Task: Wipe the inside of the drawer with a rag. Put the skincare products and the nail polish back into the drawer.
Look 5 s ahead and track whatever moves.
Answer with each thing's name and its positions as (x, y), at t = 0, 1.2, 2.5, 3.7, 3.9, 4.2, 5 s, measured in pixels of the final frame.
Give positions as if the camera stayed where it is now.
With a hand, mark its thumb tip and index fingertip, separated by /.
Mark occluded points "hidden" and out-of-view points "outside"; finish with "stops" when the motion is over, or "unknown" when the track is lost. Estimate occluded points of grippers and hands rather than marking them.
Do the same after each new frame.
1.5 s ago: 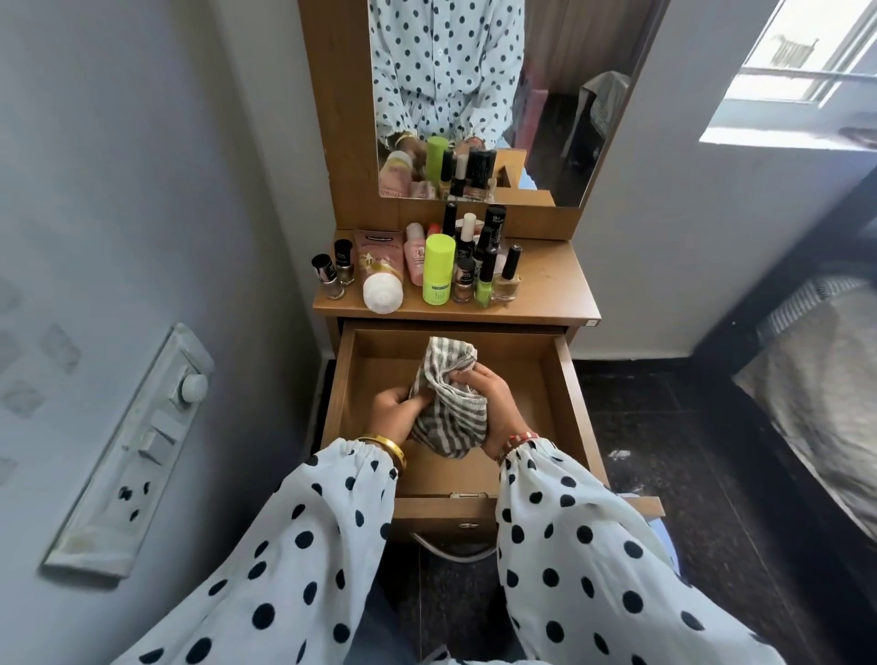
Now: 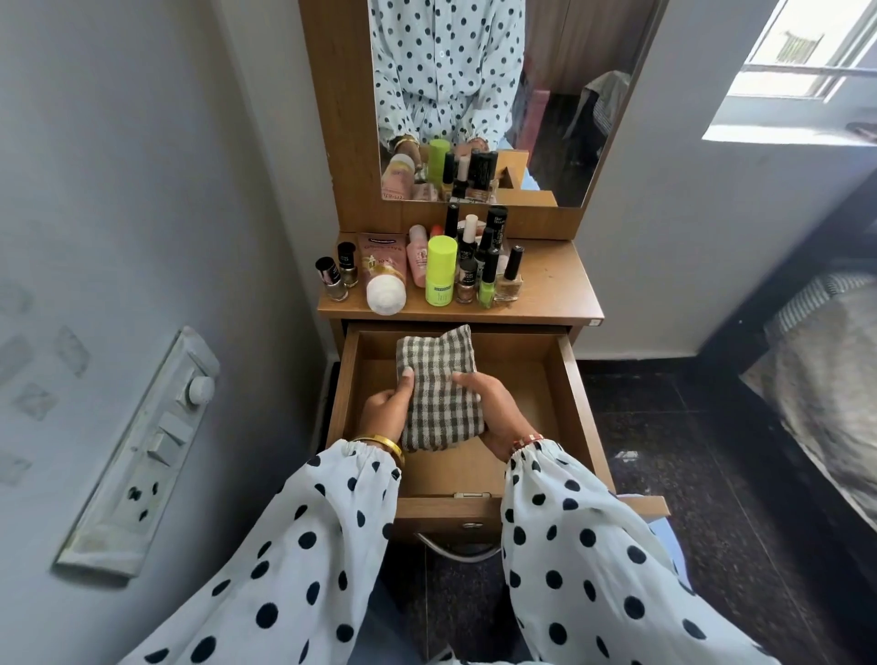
checkered rag: (438, 389) (473, 389) (569, 276) (553, 252) stops
left hand: (411, 370)/(422, 401) (450, 403)/(455, 384) (539, 335)/(539, 305) (525, 304)/(533, 290) (495, 295)/(509, 280) (411, 266)/(422, 254) (323, 305)/(315, 280)
right hand: (448, 379)/(437, 379) (479, 377)/(479, 363) (560, 319)/(557, 299) (550, 238)/(541, 233) (522, 226)/(513, 214) (460, 230)/(448, 212) (398, 297)/(384, 264)

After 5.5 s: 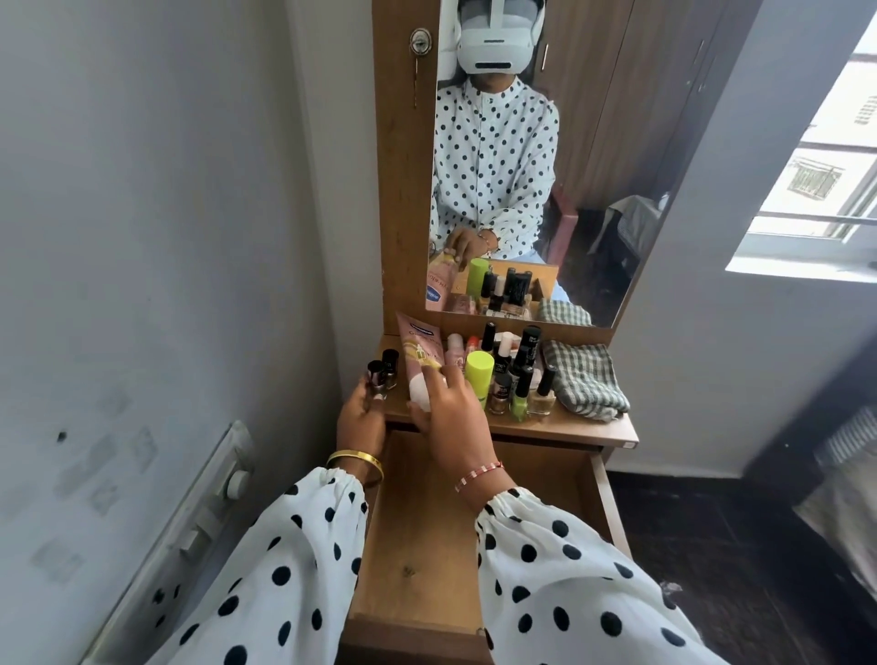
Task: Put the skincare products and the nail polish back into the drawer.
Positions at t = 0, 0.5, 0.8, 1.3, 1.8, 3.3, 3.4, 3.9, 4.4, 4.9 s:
pink Vaseline tube: (422, 359) (420, 350) (418, 355) (429, 381) (460, 470) (448, 597) (444, 587) stops
left hand: (384, 396)/(378, 373) (373, 395)/(367, 372) (367, 389)/(361, 367) (408, 402)/(422, 388) (421, 470)/(437, 446) (440, 554)/(443, 540) (444, 520)/(449, 511) (423, 357)/(438, 350) (386, 311)/(400, 305) (384, 320)/(400, 315)
right hand: (419, 399)/(425, 366) (417, 405)/(427, 366) (421, 423)/(430, 382) (438, 435)/(451, 396) (504, 429)/(522, 389) (504, 565)/(494, 552) (499, 546)/(491, 533) (450, 407)/(434, 396) (430, 373)/(440, 372) (424, 389)/(435, 387)

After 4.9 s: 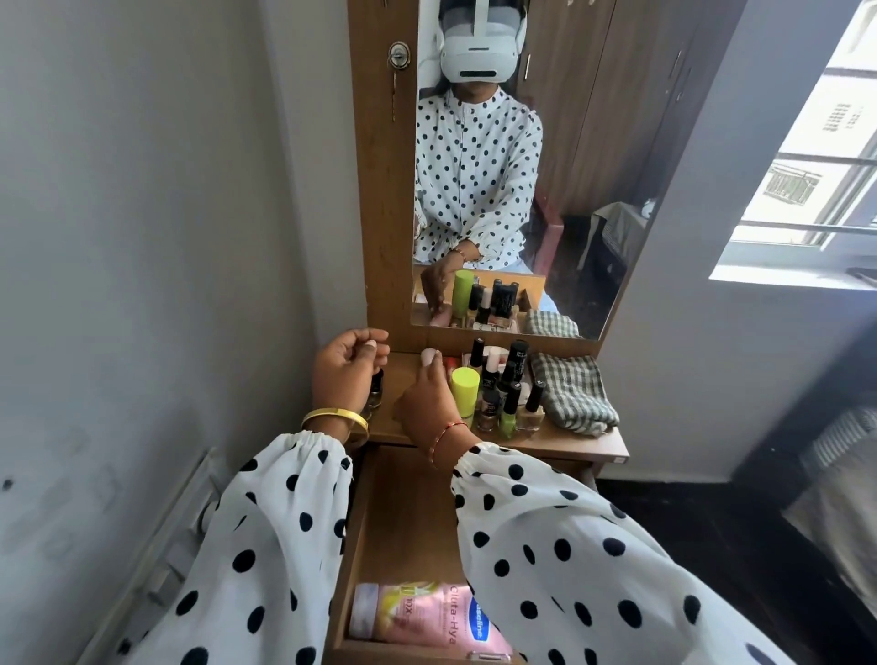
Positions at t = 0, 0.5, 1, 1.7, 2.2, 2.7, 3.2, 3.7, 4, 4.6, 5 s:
small pink bottle: (429, 361) (428, 366) (415, 381) (428, 432) (456, 466) (441, 488) (444, 516) (480, 572) (502, 593) (519, 606) (540, 632)
lime green roll-on bottle: (465, 392) (465, 392) (465, 392) (465, 392) (465, 392) (462, 401) (459, 412) (536, 524) (558, 538) (566, 547) (566, 547)
left hand: (366, 339)/(383, 334) (367, 344)/(384, 339) (370, 353)/(387, 348) (388, 419)/(397, 400) (405, 430)/(417, 434) (392, 468)/(406, 456) (396, 495)/(413, 476) (430, 541)/(452, 522) (450, 553)/(472, 537) (465, 564)/(487, 548) (489, 586)/(505, 568)
right hand: (410, 408)/(421, 405) (403, 409)/(419, 404) (409, 436)/(418, 444) (441, 458)/(440, 436) (487, 464)/(478, 456) (467, 397)/(466, 358) (458, 408)/(458, 378) (532, 519)/(527, 482) (555, 533)/(553, 499) (512, 569)/(508, 549) (525, 612)/(516, 583)

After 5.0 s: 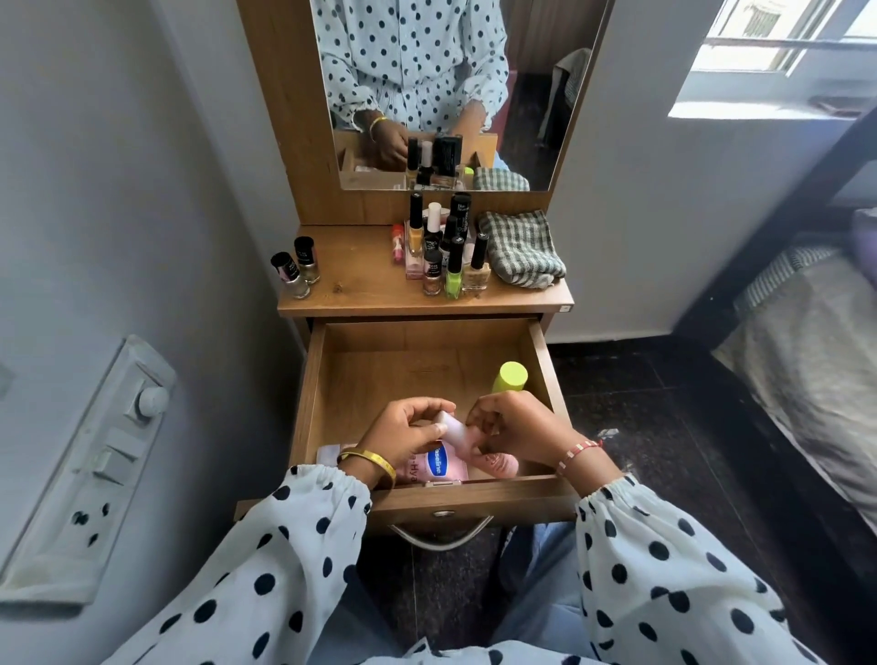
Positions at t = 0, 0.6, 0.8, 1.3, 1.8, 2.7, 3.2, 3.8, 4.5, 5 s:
small pink bottle: (476, 446) (492, 469) (493, 469) (485, 464) stops
lime green roll-on bottle: (508, 381) (508, 381) (508, 381) (499, 395) (519, 425) hidden hidden hidden (530, 416) (530, 416)
silver nail polish with black cap: (290, 276) (290, 276) (290, 276) (290, 276) (290, 276) (290, 276) (291, 274) (300, 276) (342, 352) hidden
dark glitter nail polish with black cap: (307, 259) (307, 259) (307, 259) (307, 259) (307, 259) (307, 259) (306, 260) (321, 267) (375, 353) (369, 346)
left hand: (442, 429)/(456, 412) (433, 422)/(449, 421) (433, 421)/(447, 420) (431, 416)/(445, 414) (430, 413)/(445, 415) (347, 343)/(360, 340) (298, 274)/(261, 255) (298, 279)/(284, 257) (347, 359)/(340, 336) (330, 343)/(329, 335)
right hand: (476, 445)/(469, 424) (507, 447)/(482, 445) (506, 445)/(481, 439) (498, 392)/(492, 366) (532, 418)/(509, 399) (384, 314)/(380, 309) (305, 281)/(293, 232) (340, 266)/(319, 252) (380, 352)/(376, 336) (375, 347)/(367, 335)

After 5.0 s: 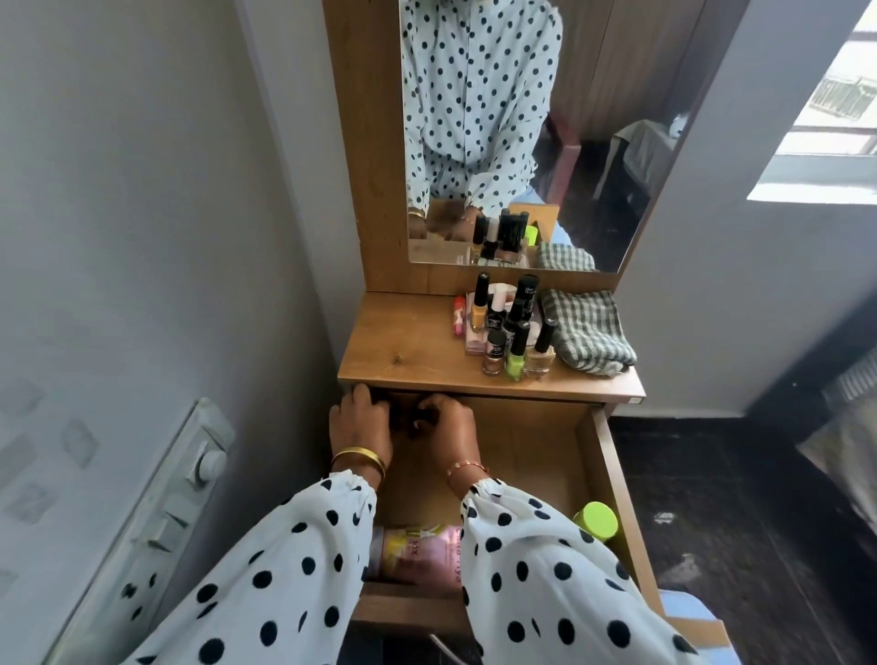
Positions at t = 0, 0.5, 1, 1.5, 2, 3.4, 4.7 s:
rose-brown nail polish with black cap: (493, 354) (493, 354) (493, 354) (493, 354) hidden (456, 357) (358, 409)
green nail polish with black cap: (517, 357) (517, 357) (517, 357) (517, 357) hidden (512, 364) (394, 446)
left hand: (384, 415)/(383, 405) (379, 419)/(380, 411) (373, 415)/(378, 408) (402, 401)/(403, 399) (465, 356)/(469, 337) (468, 367)/(450, 337) (368, 423)/(348, 394)
right hand: (427, 423)/(420, 409) (422, 428)/(416, 405) (424, 428)/(419, 410) (441, 422)/(436, 409) (496, 347)/(494, 320) (527, 346)/(525, 323) (399, 439)/(400, 423)

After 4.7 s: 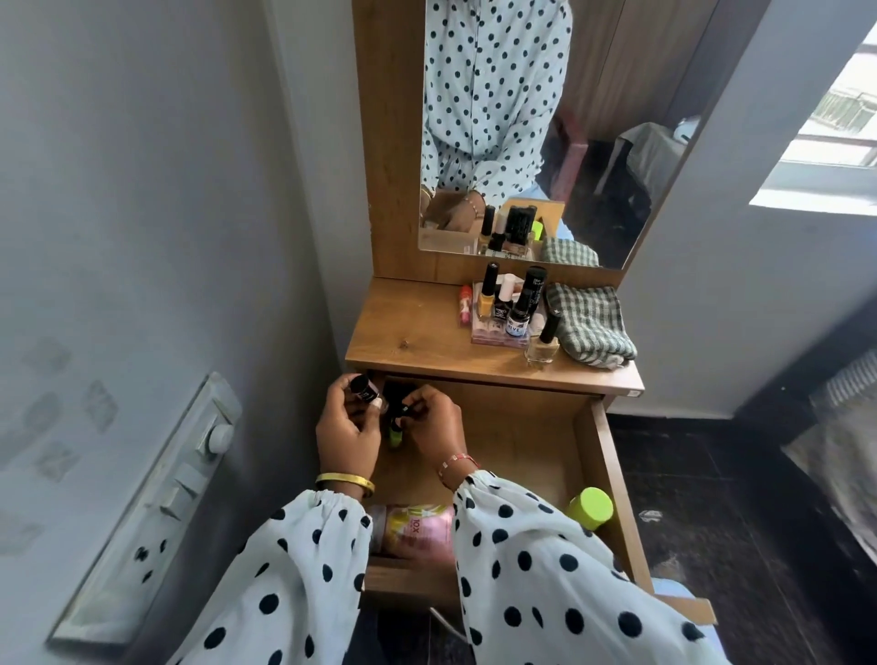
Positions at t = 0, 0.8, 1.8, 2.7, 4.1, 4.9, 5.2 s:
rose-brown nail polish with black cap: (364, 389) (387, 403) (427, 409) hidden (426, 410) stops
clear nail polish with black cap: (544, 343) (544, 343) (544, 343) (544, 343) (433, 319) (417, 331) (395, 359)
orange nail polish with black cap: (486, 293) (486, 293) (486, 293) (486, 293) (487, 294) (470, 297) (446, 333)
left hand: (374, 403)/(355, 375) (386, 415)/(381, 383) (372, 425)/(380, 400) (420, 425)/(425, 399) (442, 321)/(438, 308) (423, 332)/(412, 315) (397, 360)/(390, 343)
right hand: (403, 421)/(403, 406) (392, 396)/(387, 375) (435, 412)/(431, 395) (469, 385)/(461, 376) (497, 246)/(487, 236) (495, 271)/(477, 265) (465, 314)/(456, 308)

